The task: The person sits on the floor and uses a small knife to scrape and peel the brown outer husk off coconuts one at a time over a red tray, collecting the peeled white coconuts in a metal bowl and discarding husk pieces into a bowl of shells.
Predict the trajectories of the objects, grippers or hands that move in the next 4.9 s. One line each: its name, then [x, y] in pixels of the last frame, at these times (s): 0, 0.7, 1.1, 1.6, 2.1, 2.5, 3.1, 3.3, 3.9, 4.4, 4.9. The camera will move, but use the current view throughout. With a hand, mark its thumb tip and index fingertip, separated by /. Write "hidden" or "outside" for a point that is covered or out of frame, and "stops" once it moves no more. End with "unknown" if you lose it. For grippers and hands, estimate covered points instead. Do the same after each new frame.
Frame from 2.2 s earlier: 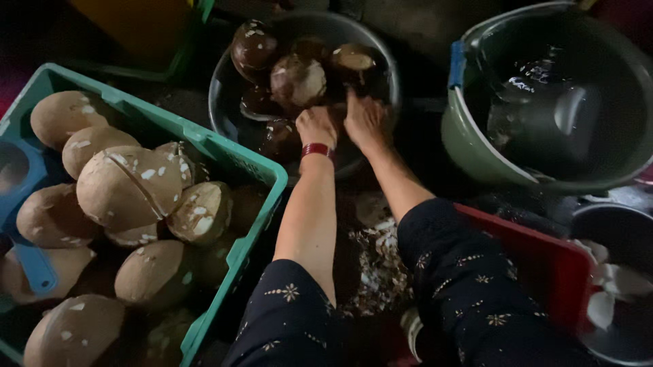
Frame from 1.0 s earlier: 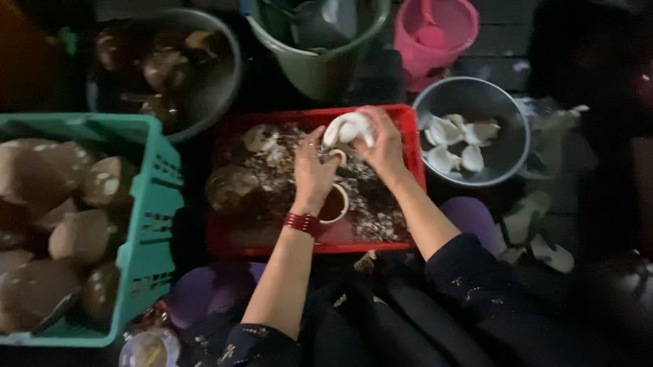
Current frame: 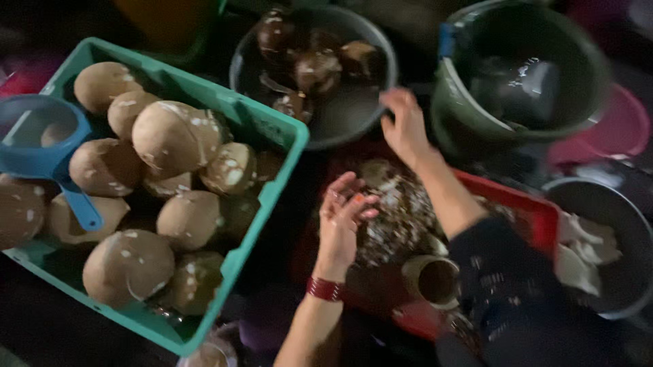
wet brown coconut: [317, 71] [317, 71] [316, 68] [359, 97] [409, 228] [430, 282] [417, 275] [421, 281] [422, 284] [419, 278] [419, 278]
small dark-handled knife: hidden hidden hidden hidden hidden hidden hidden [473, 222] [425, 242] [413, 235] hidden
left hand: [360, 198]/[352, 176] [337, 200]/[335, 174] [334, 198]/[334, 171] [337, 196]/[332, 164] [418, 264]/[381, 188] [423, 298]/[412, 239] [418, 294]/[385, 246] [420, 299]/[379, 239] [423, 304]/[400, 238] [424, 294]/[399, 239] [422, 285]/[409, 240]
right hand: [381, 113]/[379, 90] [349, 84]/[359, 49] [309, 78]/[324, 32] [393, 71]/[350, 79] [434, 220]/[432, 215] [472, 239]/[465, 231] [467, 251]/[468, 227] [471, 241]/[462, 226] [436, 249]/[420, 240] [419, 246]/[411, 236] [414, 257]/[408, 247]

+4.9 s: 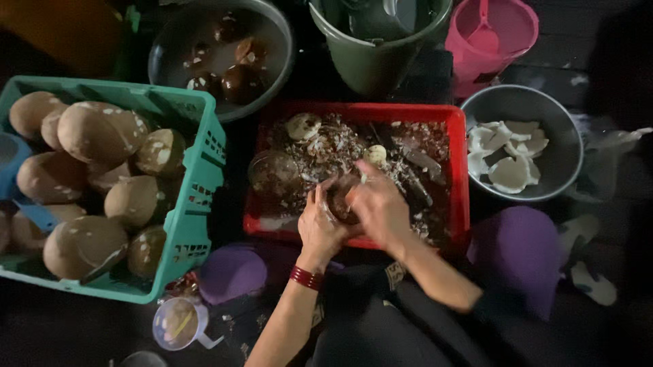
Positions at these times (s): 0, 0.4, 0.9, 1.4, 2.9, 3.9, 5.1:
wet brown coconut: [344, 199] [342, 202] [346, 201] [345, 206] [350, 199] [357, 200] [349, 201]
small dark-handled knife: hidden hidden hidden [319, 212] hidden hidden [324, 189]
left hand: [361, 211]/[338, 176] [361, 216]/[339, 180] [368, 225]/[336, 179] [368, 219]/[341, 178] [359, 211]/[341, 175] [368, 224]/[350, 172] [352, 193]/[341, 170]
right hand: [354, 192]/[351, 188] [352, 195]/[349, 189] [358, 194]/[354, 195] [345, 207]/[344, 195] [360, 185]/[352, 180] [365, 154]/[355, 166] [356, 186]/[354, 186]

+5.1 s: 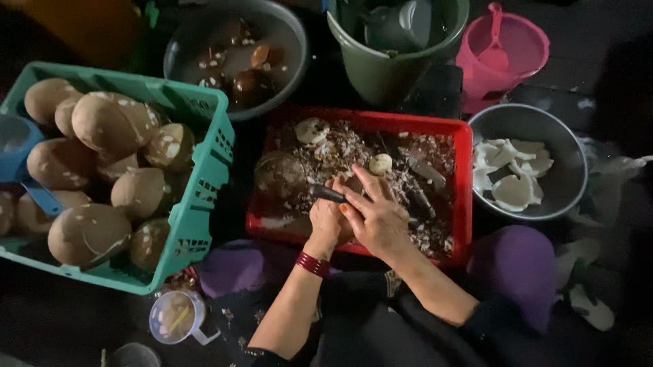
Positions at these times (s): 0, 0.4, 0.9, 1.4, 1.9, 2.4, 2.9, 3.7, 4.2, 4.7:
wet brown coconut: [352, 207] [363, 199] [358, 198] [353, 203] [361, 195] [353, 206] [359, 198] [359, 195] [352, 202] [353, 204]
small dark-handled knife: [329, 194] [330, 194] [333, 194] [335, 194] [338, 196] [341, 198] hidden hidden [352, 199] [341, 193]
left hand: [356, 199]/[346, 176] [374, 227]/[350, 173] [369, 211]/[346, 171] [375, 210]/[351, 167] [376, 219]/[350, 167] [367, 206]/[346, 172] [369, 219]/[354, 174] [373, 216]/[351, 173] [370, 213]/[351, 172] [373, 220]/[346, 174]
right hand: [360, 193]/[358, 193] [375, 174]/[368, 173] [367, 191]/[360, 183] [362, 194]/[364, 186] [367, 186]/[366, 182] [361, 190]/[360, 185] [367, 183]/[360, 179] [371, 189]/[366, 188] [365, 207]/[364, 201] [359, 198]/[356, 184]

